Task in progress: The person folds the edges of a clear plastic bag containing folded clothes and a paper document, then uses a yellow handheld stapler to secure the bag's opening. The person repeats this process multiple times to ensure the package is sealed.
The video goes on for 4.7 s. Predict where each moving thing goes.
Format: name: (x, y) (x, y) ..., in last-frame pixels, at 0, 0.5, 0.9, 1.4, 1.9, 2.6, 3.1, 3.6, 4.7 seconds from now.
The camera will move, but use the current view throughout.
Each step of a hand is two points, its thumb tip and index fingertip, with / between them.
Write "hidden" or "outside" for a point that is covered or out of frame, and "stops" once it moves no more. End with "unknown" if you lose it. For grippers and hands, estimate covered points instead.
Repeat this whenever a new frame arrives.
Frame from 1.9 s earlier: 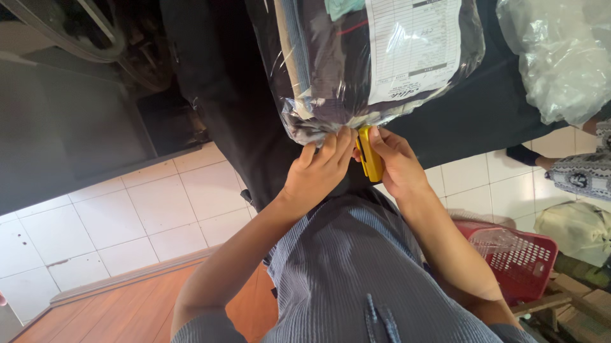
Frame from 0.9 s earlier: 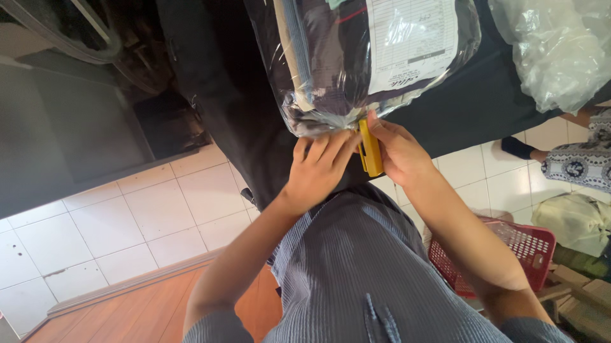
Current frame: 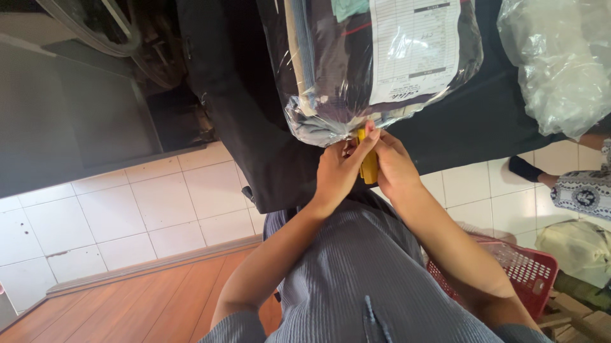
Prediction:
yellow handheld stapler: (368, 156) (368, 159) (371, 163) (378, 168) (385, 175) (384, 175) (353, 169) (312, 187) (342, 221)
left hand: (373, 137)/(365, 149) (345, 128)/(356, 150) (351, 148)/(343, 145) (356, 149)/(360, 138) (367, 163)/(371, 151) (374, 170)/(371, 137) (337, 148)/(337, 143) (279, 129)/(303, 127) (334, 155)/(349, 168)
right hand: (373, 130)/(359, 134) (390, 129)/(358, 141) (394, 134)/(359, 141) (392, 150)/(371, 149) (400, 169)/(378, 157) (403, 147)/(377, 148) (354, 169)/(369, 143) (322, 248)/(346, 243) (344, 185)/(343, 153)

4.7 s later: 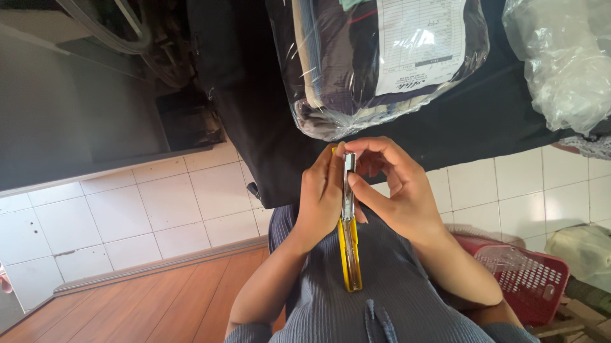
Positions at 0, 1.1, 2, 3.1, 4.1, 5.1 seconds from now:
yellow handheld stapler: (348, 217) (352, 219) (366, 215) (367, 220) (324, 216) (304, 232)
left hand: (340, 150)/(355, 164) (355, 150)/(370, 166) (370, 145)/(379, 163) (382, 161)/(381, 164) (304, 175)/(308, 168) (289, 184)/(296, 185)
right hand: (350, 180)/(349, 148) (371, 171)/(364, 145) (389, 161)/(397, 138) (391, 169)/(396, 160) (401, 168)/(374, 155) (365, 174)/(337, 169)

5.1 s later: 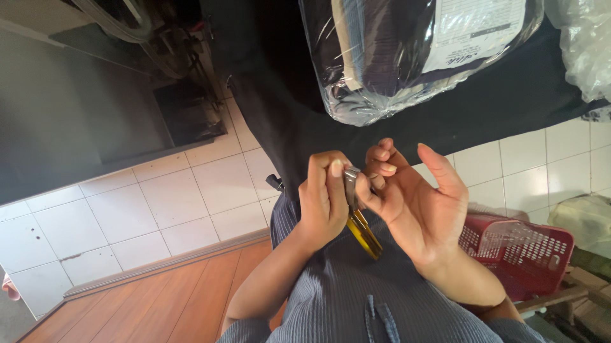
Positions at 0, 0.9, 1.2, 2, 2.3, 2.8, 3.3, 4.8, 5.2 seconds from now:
yellow handheld stapler: (356, 213) (305, 207) (313, 203) (356, 189) (392, 176) (424, 175) (444, 182) (423, 139) (413, 134)
clear plastic bag of folded clothes with paper slip: (416, 37) (416, 37) (416, 37) (416, 37) (416, 37) (416, 37) (416, 37) (416, 18) (412, 15)
left hand: (337, 164)/(343, 166) (282, 140)/(303, 142) (279, 140)/(307, 139) (377, 199)/(326, 131) (381, 178)/(344, 123) (415, 156)/(423, 133) (441, 155)/(439, 144) (391, 121)/(407, 97) (391, 122)/(405, 100)
right hand: (425, 148)/(394, 145) (331, 287)/(324, 223) (333, 251)/(330, 213) (366, 156)/(344, 156) (425, 146)/(390, 141) (461, 146)/(428, 132) (461, 163)/(460, 122) (435, 128)/(415, 114) (422, 125)/(413, 109)

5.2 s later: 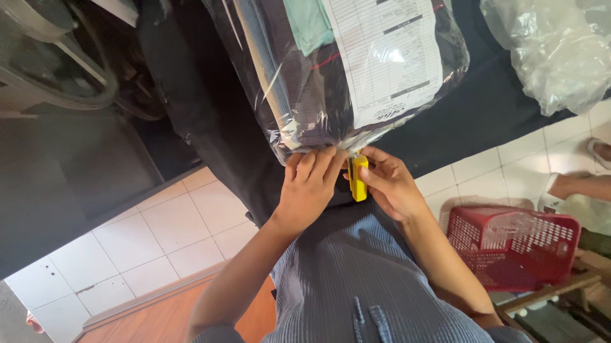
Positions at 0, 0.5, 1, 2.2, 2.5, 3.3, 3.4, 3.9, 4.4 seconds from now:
yellow handheld stapler: (357, 177) (352, 173) (352, 170) (346, 179) stops
clear plastic bag of folded clothes with paper slip: (340, 70) (338, 72) (342, 74) (343, 77) (339, 77) (338, 76) (339, 76) (341, 80) (347, 80)
left hand: (333, 169)/(340, 150) (330, 168)/(336, 148) (361, 170)/(350, 174) (332, 168)/(329, 152) (331, 171)/(331, 148) (321, 161)/(329, 143) (322, 160)/(327, 144) (309, 170)/(322, 145) (311, 171)/(323, 145)
right hand: (363, 169)/(356, 152) (354, 159)/(347, 152) (354, 158)/(347, 153) (353, 165)/(341, 159) (355, 170)/(344, 157) (353, 172)/(343, 156) (354, 171)/(343, 156) (348, 167)/(340, 155) (348, 162)/(339, 155)

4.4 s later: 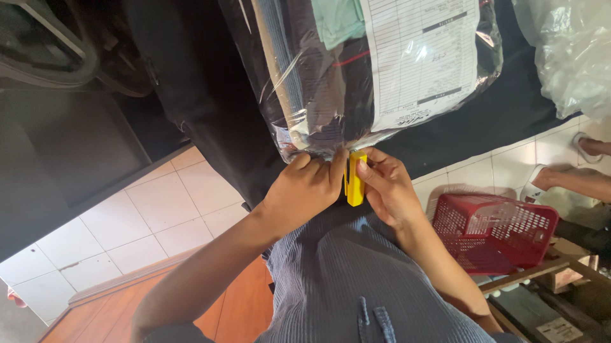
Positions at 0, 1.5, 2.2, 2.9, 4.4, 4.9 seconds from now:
yellow handheld stapler: (355, 178) (386, 167) (426, 168) (431, 174) (399, 183) (398, 189)
clear plastic bag of folded clothes with paper slip: (360, 70) (367, 62) (367, 62) (358, 61) (346, 48) (353, 55)
left hand: (323, 171)/(338, 145) (329, 187)/(323, 181) (280, 201)/(288, 193) (372, 191)/(374, 177) (371, 168)/(380, 153) (372, 167)/(381, 155)
right hand: (361, 163)/(351, 153) (365, 185)/(389, 153) (398, 176)/(408, 161) (383, 176)/(385, 157) (403, 174)/(389, 153) (401, 180)/(386, 159)

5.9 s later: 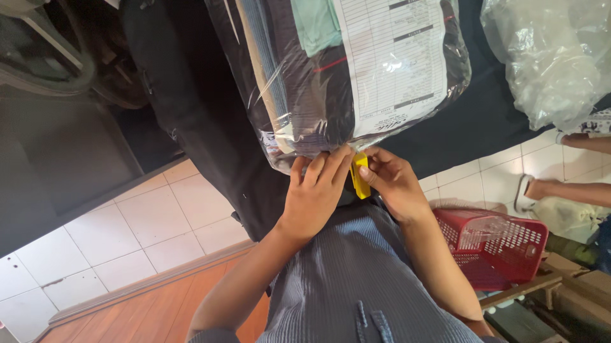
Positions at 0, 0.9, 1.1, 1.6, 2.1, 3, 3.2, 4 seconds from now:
yellow handheld stapler: (361, 175) (372, 182) (394, 181) (424, 181) (418, 167) (405, 151) stops
clear plastic bag of folded clothes with paper slip: (337, 75) (340, 76) (343, 76) (338, 69) (329, 66) (329, 72) (322, 74) (322, 74)
left hand: (337, 172)/(346, 149) (330, 174)/(341, 163) (369, 185)/(381, 165) (385, 153)/(401, 128) (394, 139)/(396, 122) (385, 155)/(393, 128) (393, 182)/(375, 168) (411, 149)/(400, 142)
right hand: (359, 168)/(356, 156) (379, 174)/(367, 158) (403, 168)/(388, 153) (431, 167)/(410, 152) (413, 158)/(405, 140) (398, 148)/(400, 130) stops

